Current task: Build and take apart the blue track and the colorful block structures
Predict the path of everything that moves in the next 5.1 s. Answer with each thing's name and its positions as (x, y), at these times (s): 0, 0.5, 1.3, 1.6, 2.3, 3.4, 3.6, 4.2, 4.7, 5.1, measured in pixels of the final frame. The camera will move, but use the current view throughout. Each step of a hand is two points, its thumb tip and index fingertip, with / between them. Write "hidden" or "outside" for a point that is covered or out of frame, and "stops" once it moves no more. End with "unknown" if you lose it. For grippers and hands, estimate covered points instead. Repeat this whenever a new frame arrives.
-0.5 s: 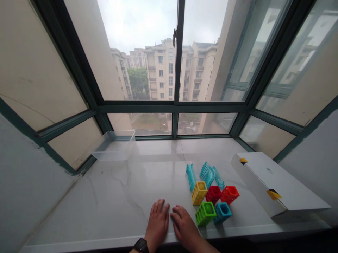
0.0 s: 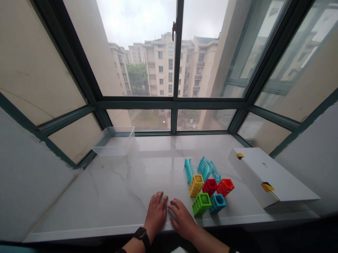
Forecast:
green square block: (202, 203) (201, 205) (179, 202) (172, 199) (167, 187) (169, 182) stops
green square block: (204, 200) (204, 200) (184, 201) (176, 200) (173, 194) (179, 197) stops
green square block: (198, 211) (198, 214) (169, 206) (163, 200) hidden hidden hidden (148, 191) (145, 189) (143, 187)
green square block: (200, 207) (199, 210) (174, 205) (167, 200) hidden hidden hidden hidden hidden hidden
left hand: (163, 205)/(167, 198) (164, 204)/(168, 198) (176, 211)/(174, 197) (163, 203)/(164, 193) (165, 193)/(161, 179) (154, 194)/(154, 187) (154, 195)/(156, 192) (148, 198)/(153, 185) (151, 197)/(151, 185) (151, 197)/(149, 188)
right hand: (174, 220)/(166, 208) (201, 203)/(195, 195) (186, 207)/(179, 197) (177, 205)/(170, 196) (172, 199)/(169, 187) (178, 202)/(178, 189) stops

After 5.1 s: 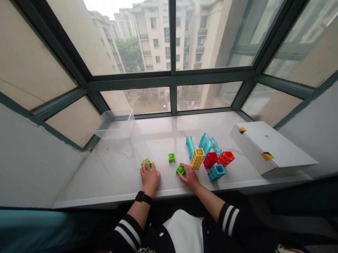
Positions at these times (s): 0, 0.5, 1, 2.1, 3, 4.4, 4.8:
blue square block: (219, 170) (219, 170) (219, 171) (184, 166) (168, 179) (172, 182) (172, 182)
blue square block: (216, 173) (216, 173) (215, 174) (179, 166) (165, 161) stops
blue square block: (212, 176) (212, 176) (212, 177) (165, 161) hidden hidden (153, 152)
left hand: (156, 171)/(153, 163) (165, 175)/(164, 166) (174, 177)/(173, 167) (167, 161)/(163, 157) (165, 163)/(165, 155) (161, 148)/(159, 146) (155, 140)/(156, 137)
right hand: (180, 173)/(179, 164) (180, 172)/(179, 164) (215, 169)/(212, 162) (183, 171)/(183, 163) (172, 182)/(169, 174) (181, 179)/(175, 174) (202, 158)/(193, 149)

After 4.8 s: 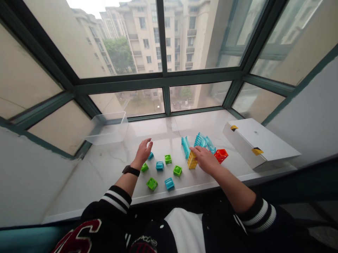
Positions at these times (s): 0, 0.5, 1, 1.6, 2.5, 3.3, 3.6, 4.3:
yellow square block: (194, 154) (177, 155) (168, 164) (165, 173) stops
yellow square block: (193, 159) (173, 158) (166, 166) (165, 161) (164, 154) stops
yellow square block: (192, 163) (169, 160) (150, 165) (153, 167) stops
yellow square block: (191, 167) (165, 162) (146, 168) (151, 156) hidden (148, 175) stops
red square block: (208, 155) (208, 155) (208, 155) (208, 155) (205, 156) (170, 160) (170, 166) (172, 163)
red square block: (204, 162) (204, 162) (204, 162) (204, 162) (203, 163) (143, 164) (138, 173) (142, 168)
left hand: (151, 143)/(151, 139) (169, 166)/(166, 157) (151, 169)/(148, 164) (151, 154)/(150, 153) (143, 171)/(143, 169) (143, 164)/(141, 159) (141, 172)/(138, 168) (142, 167)/(139, 168)
right hand: (198, 157)/(189, 149) (179, 159)/(173, 149) (168, 169)/(165, 161) (167, 175)/(165, 167) (206, 159)/(201, 151) (170, 163)/(169, 156) (173, 168)/(170, 160) (156, 176)/(154, 172)

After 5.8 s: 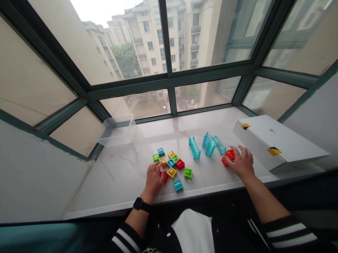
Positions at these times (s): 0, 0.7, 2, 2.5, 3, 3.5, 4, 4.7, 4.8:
green square block: (175, 159) (175, 159) (175, 159) (175, 159) (170, 159) (169, 158) (164, 160) (161, 157) (162, 156)
green square block: (188, 174) (188, 174) hidden hidden (178, 172) (175, 169) (171, 169) hidden hidden
blue square block: (171, 163) (171, 163) (171, 163) (171, 163) (166, 165) (169, 166) (165, 167) (163, 164) (163, 164)
blue square block: (161, 153) (161, 153) (161, 153) (161, 153) (153, 148) (150, 153) (146, 158) (148, 161) (149, 161)
yellow square block: (172, 173) (172, 173) (172, 173) (165, 171) (165, 175) (165, 180) (165, 182) stops
yellow square block: (172, 155) (172, 155) (172, 155) (172, 155) (167, 155) (164, 155) (159, 157) (157, 155) (158, 154)
yellow square block: (163, 161) (163, 161) (163, 161) (163, 161) (161, 160) (161, 165) (157, 168) (160, 171) (161, 170)
red square block: (180, 164) (180, 164) (180, 164) (176, 164) (174, 164) hidden hidden (167, 159) (167, 159)
red square block: (164, 176) (160, 173) hidden hidden (158, 171) (157, 175) (155, 181) (155, 186) (155, 186)
orange square block: (227, 159) (192, 169) (162, 167) (156, 164) (156, 162) (154, 166) (151, 170) (154, 174) (154, 174)
orange square block: (224, 162) (186, 172) (165, 150) (165, 150) (165, 150) (160, 152) (154, 155) (152, 152) (152, 152)
orange square block: (231, 154) (202, 163) hidden (174, 174) (173, 173) (170, 176) (169, 176) (166, 174) (165, 173)
left hand: (164, 171)/(163, 164) (158, 174)/(158, 169) (163, 167)/(162, 160) (154, 159)/(149, 155) (151, 154)/(154, 153) (145, 159)/(147, 155) (144, 164)/(144, 160) (149, 159)/(151, 155) (152, 157)/(153, 152)
right hand: (227, 156)/(231, 147) (197, 168)/(197, 156) (176, 185)/(174, 170) (174, 183)/(170, 171) (173, 174)/(173, 160) (171, 171)/(170, 160) (168, 171)/(166, 161) (166, 175)/(163, 167) (166, 175)/(163, 167)

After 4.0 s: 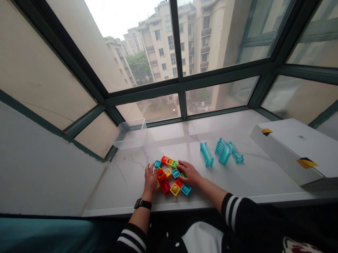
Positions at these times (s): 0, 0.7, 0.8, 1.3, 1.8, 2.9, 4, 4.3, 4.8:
green square block: (175, 165) (172, 162) (172, 161) (171, 160) (170, 163) (166, 165) (160, 177) (152, 167) (146, 166)
green square block: (182, 175) hidden hidden hidden hidden hidden (170, 178) (160, 177) (153, 178)
green square block: hidden hidden hidden hidden hidden hidden (140, 182) (133, 179) (127, 177)
blue square block: (186, 189) hidden hidden hidden hidden hidden (171, 189) (159, 189) (150, 190)
blue square block: (176, 173) (173, 169) (174, 170) (173, 169) (173, 169) (171, 172) (155, 175) (151, 175) (145, 175)
blue square block: (158, 164) (163, 168) (164, 168) hidden hidden hidden (148, 175) (140, 172) (136, 171)
yellow square block: (175, 189) (174, 190) (174, 190) (174, 190) (174, 190) (169, 197) (152, 196) (141, 193) (136, 193)
yellow square block: (170, 162) (168, 159) (168, 158) (165, 161) (164, 163) hidden (155, 166) (147, 165) (143, 164)
yellow square block: (167, 173) (171, 176) (171, 175) (171, 175) (171, 175) (169, 180) hidden hidden (140, 179)
yellow square block: (159, 185) (157, 187) (157, 187) (157, 187) (157, 187) hidden (138, 190) (130, 187) (124, 185)
red square block: hidden (178, 164) (178, 164) (178, 164) (178, 164) (174, 165) (165, 170) (158, 170) (153, 169)
red square block: (165, 187) (165, 192) (165, 192) (165, 192) (165, 192) (161, 198) (145, 197) (135, 195) (128, 193)
orange square block: (161, 175) (164, 179) (164, 179) (164, 179) (164, 179) (162, 185) (147, 186) (138, 183) (132, 182)
orange square block: (165, 160) (163, 157) (163, 157) (161, 159) (159, 161) (163, 158) (157, 161) (151, 159) (147, 159)
orange square block: (180, 183) (177, 180) (176, 179) (175, 180) (175, 180) (174, 181) hidden hidden (146, 183)
left hand: (154, 168)/(154, 164) (160, 163)/(161, 160) (163, 162)/(163, 156) (162, 161)/(163, 162) (164, 163)/(165, 166) (161, 167)/(166, 161) (174, 189)/(173, 180) (162, 188)/(162, 179) (177, 179)/(175, 170)
right hand: (179, 177)/(176, 167) (176, 181)/(174, 172) (177, 181)/(174, 173) (177, 180)/(174, 173) (177, 181)/(173, 173) (177, 181)/(171, 175) (184, 176)/(180, 170) (224, 178)/(219, 175) (214, 170)/(216, 158)

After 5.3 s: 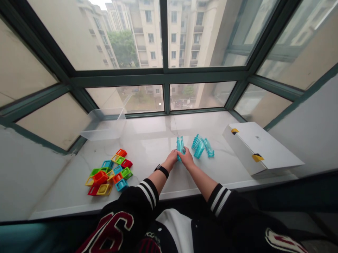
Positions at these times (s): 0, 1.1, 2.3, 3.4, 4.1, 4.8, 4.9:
straight translucent blue track: (180, 148) (159, 174) (161, 181) stops
straight translucent blue track: (181, 145) (173, 166) hidden hidden hidden hidden hidden
curved translucent blue track: (199, 147) (199, 147) (196, 148) (169, 163) (172, 162) stops
curved translucent blue track: (196, 142) (196, 142) (191, 143) (150, 166) (148, 168) (147, 157) (146, 158)
wavy translucent blue track: (209, 148) (209, 148) (209, 148) (209, 148) (208, 146) (157, 160) (155, 160)
left hand: (180, 151)/(179, 150) (157, 176)/(156, 173) (194, 144)/(197, 146) (156, 166)/(154, 167) (155, 168)/(152, 168) (155, 158)/(156, 159) (152, 158)/(156, 161)
right hand: (178, 152)/(183, 147) (177, 172)/(175, 168) unknown

